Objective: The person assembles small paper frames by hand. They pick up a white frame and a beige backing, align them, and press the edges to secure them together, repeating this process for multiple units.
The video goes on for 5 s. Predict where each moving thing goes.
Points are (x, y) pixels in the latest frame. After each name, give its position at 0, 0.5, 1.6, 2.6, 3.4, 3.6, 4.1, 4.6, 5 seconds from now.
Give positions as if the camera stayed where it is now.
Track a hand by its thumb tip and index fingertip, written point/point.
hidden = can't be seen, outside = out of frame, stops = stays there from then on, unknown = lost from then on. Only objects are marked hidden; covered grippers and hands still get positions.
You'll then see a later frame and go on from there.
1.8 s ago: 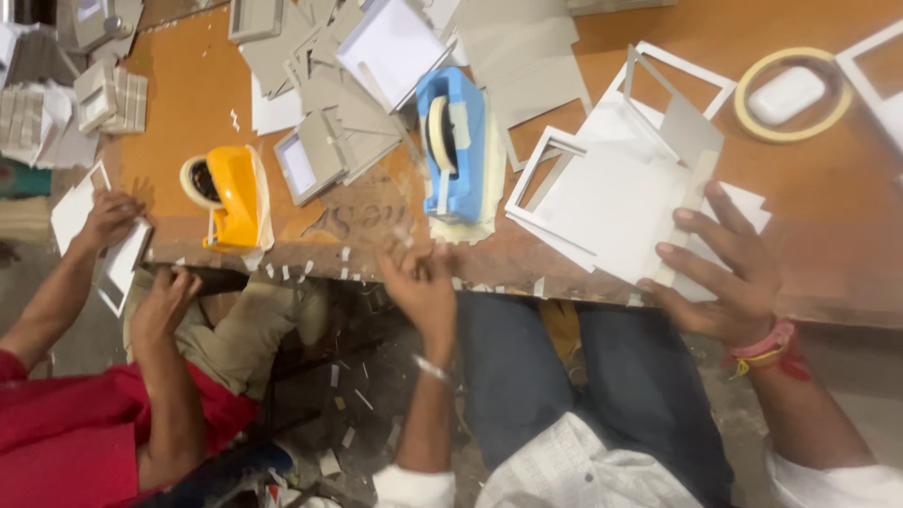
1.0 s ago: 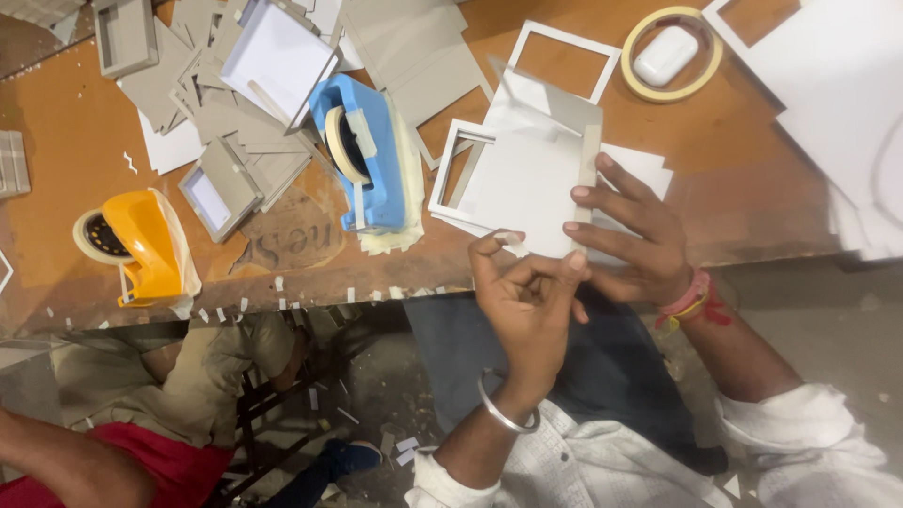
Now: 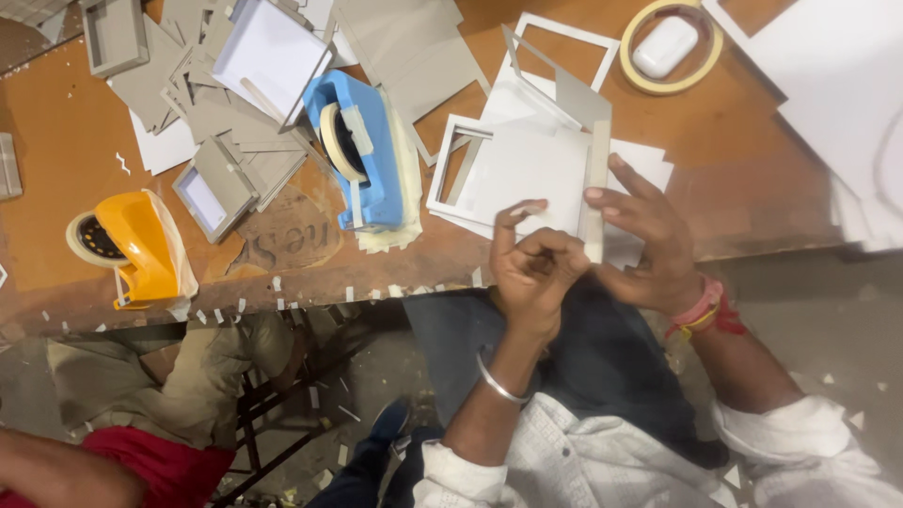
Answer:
beige and white cardboard window frame: (570, 158) (597, 153) (618, 156) (613, 155) (552, 192) stops
small piece of masking tape: (528, 210) (538, 200) hidden (280, 260) (461, 262) (465, 259) (477, 276) (483, 293) hidden
left hand: (586, 251)/(539, 201) (577, 250)/(546, 206) (257, 272)/(181, 285) (341, 255)/(272, 261) (536, 293)/(472, 256) (537, 292)/(468, 246) (531, 289)/(470, 257) (518, 312)/(486, 283) (533, 301)/(537, 308)
right hand: (579, 255)/(607, 212) (592, 256)/(627, 223) (627, 254)/(632, 252) (572, 247)/(573, 247) (549, 286)/(552, 280) (542, 287)/(550, 281) (539, 286)/(559, 277) (545, 279)/(545, 274) (542, 282)/(545, 275)

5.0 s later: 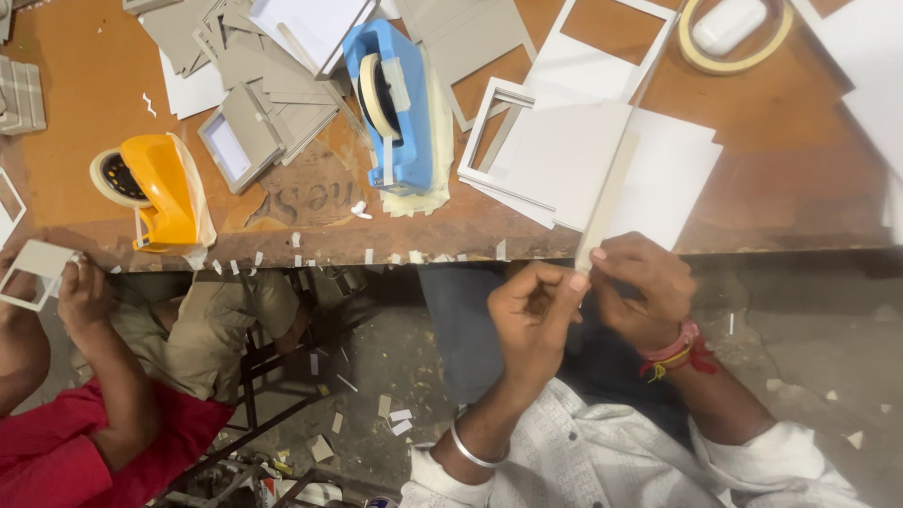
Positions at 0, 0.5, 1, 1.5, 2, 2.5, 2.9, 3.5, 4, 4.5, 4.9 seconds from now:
beige and white cardboard window frame: (607, 167) (614, 164) (616, 163) (616, 169) (621, 172) (633, 163) (612, 191) (645, 195) (606, 278) (614, 190) (600, 204)
left hand: (581, 277)/(582, 285) (585, 262)/(566, 292) (569, 269)/(550, 257) (588, 253)/(574, 248) (591, 272)/(570, 258) (559, 250)/(546, 236) (576, 274)/(551, 231) (610, 298)/(615, 296) (630, 339)/(629, 332) (620, 255)/(626, 244) (550, 249)/(525, 236)
right hand: (589, 259)/(596, 251) (590, 257)/(605, 247) (578, 263)/(592, 246) (597, 267)/(618, 236) (609, 269)/(624, 241) (618, 269)/(660, 244) (605, 283)/(635, 247) (678, 264)/(740, 206) (630, 253)/(644, 221) (629, 224)/(625, 215) (626, 261)/(627, 254)

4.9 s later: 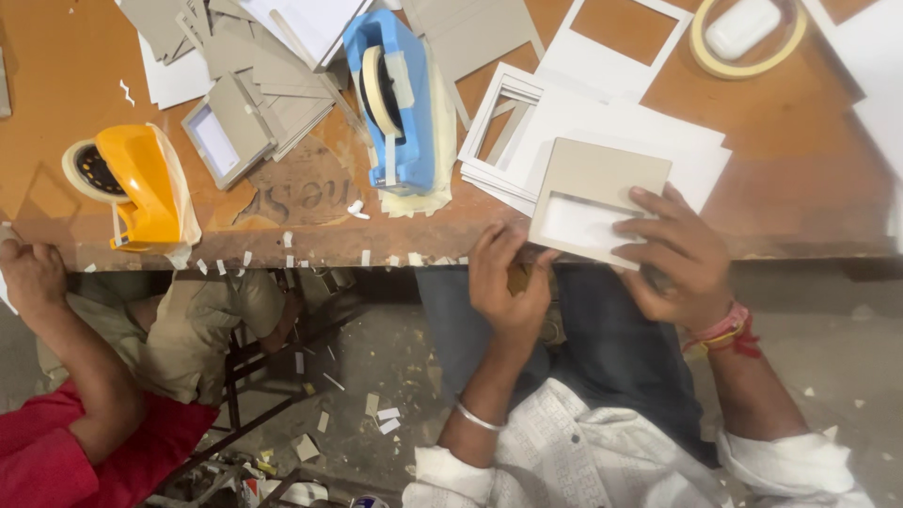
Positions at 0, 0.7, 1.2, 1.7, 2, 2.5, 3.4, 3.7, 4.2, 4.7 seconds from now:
beige and white cardboard window frame: (600, 203) (603, 199) (602, 197) (599, 194) (598, 196) (603, 194) (598, 188) (596, 194) (603, 199) (564, 220)
small piece of masking tape: hidden hidden hidden hidden hidden (372, 141) (330, 200) (471, 205) (495, 203) (475, 255)
left hand: (548, 248)/(525, 235) (536, 244)/(535, 234) (530, 238)/(526, 230) (365, 190)/(353, 178) (382, 170)/(377, 168) (376, 172)/(378, 176) (415, 229)/(348, 203) (524, 241)/(476, 208) (536, 233)/(495, 201) (514, 275)/(474, 250)
right hand: (624, 261)/(626, 255) (615, 258)/(617, 253) (601, 252)/(604, 250) (602, 244)/(603, 244) (602, 244)/(604, 246) (603, 246)/(606, 249) (602, 245)/(606, 247) (598, 247)/(602, 247) (598, 252)/(604, 252) (578, 264)/(576, 265)

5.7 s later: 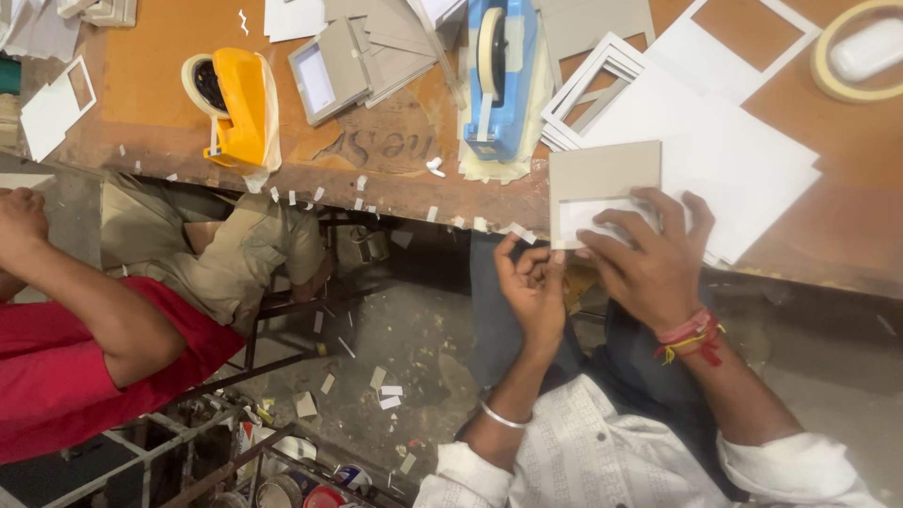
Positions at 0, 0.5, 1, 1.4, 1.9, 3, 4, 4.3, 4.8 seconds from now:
beige and white cardboard window frame: (605, 195) (603, 198) (603, 199) (623, 229) (603, 275) (736, 194) (711, 191) (710, 192) (707, 198)
small piece of masking tape: (521, 233) (527, 239) (526, 238) (537, 278) (510, 292) (644, 232) (643, 184) (641, 188) hidden
left hand: (560, 253)/(522, 230) (567, 261)/(527, 238) (566, 261)/(526, 238) (591, 299)/(539, 269) (578, 311)/(505, 279) (675, 268)/(648, 224) (638, 232)/(645, 174) (636, 231)/(640, 180) (618, 229)/(652, 183)
right hand: (590, 251)/(589, 237) (582, 252)/(597, 246) (590, 265)/(602, 249) (618, 265)/(605, 276) (614, 307)/(613, 310) (725, 262)/(754, 228) (700, 258)/(726, 184) (705, 261)/(722, 195) (708, 268)/(719, 202)

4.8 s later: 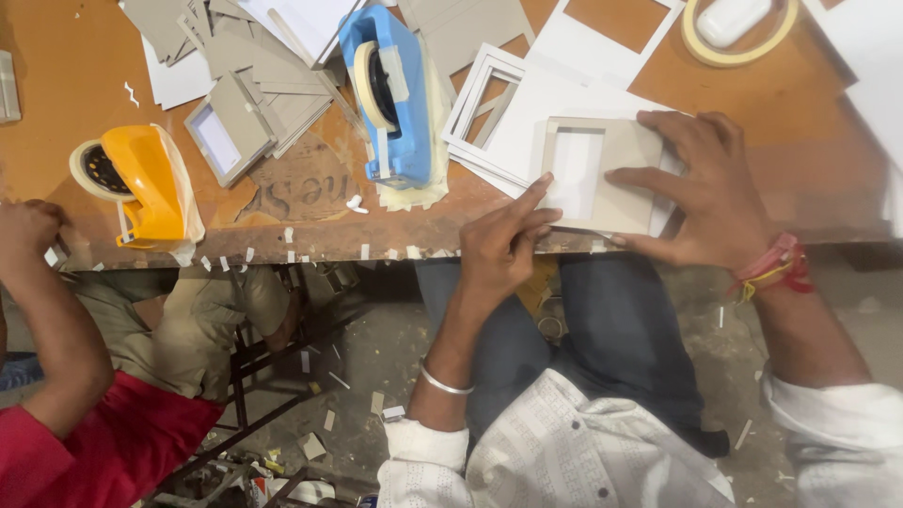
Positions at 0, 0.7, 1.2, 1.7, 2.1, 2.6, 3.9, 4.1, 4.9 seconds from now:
beige and white cardboard window frame: (602, 175) (589, 185) (589, 200) (566, 311) (582, 207) (633, 158) (608, 149) (609, 147) (612, 158)
small piece of masking tape: hidden hidden hidden hidden hidden hidden (302, 146) (299, 98) (346, 196)
left hand: (532, 221)/(545, 175) (584, 259)/(585, 267) (596, 256)/(596, 265) (584, 306)/(563, 291) (565, 254)/(546, 219) (602, 231)/(591, 197) (359, 170)/(328, 160) (373, 140)/(293, 108) (388, 199)/(346, 193)
right hand: (624, 240)/(615, 175) (621, 254)/(602, 191) (623, 264)/(602, 203) (638, 372)/(588, 299) (576, 324)/(608, 271) (634, 251)/(675, 206) (594, 205)/(614, 122) (596, 204)/(614, 121) (596, 216)/(611, 134)

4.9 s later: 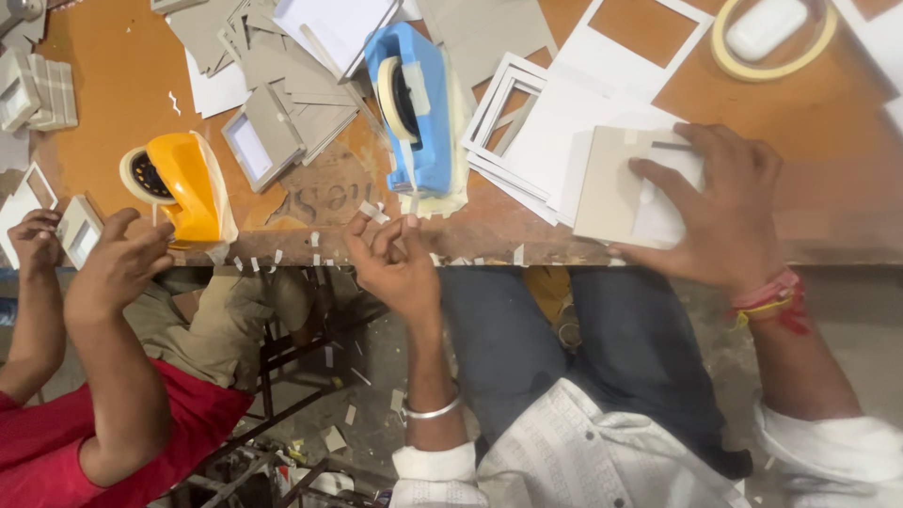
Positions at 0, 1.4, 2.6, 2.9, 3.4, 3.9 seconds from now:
beige and white cardboard window frame: (638, 188) (632, 191) (632, 204) (636, 208) (619, 235) (585, 346)
small piece of masking tape: (374, 213) (342, 265) (534, 236) (544, 227) (523, 244) (491, 315)
left hand: (413, 217)/(373, 210) (395, 250)/(350, 257) (588, 259)/(535, 234) (596, 252)/(541, 223) (587, 277)/(522, 243) (582, 358)/(494, 297)
right hand: (621, 244)/(638, 163) (615, 246)/(639, 168) (620, 262)/(624, 183) (619, 265)/(629, 186) (625, 302)/(614, 212) (645, 401)/(579, 314)

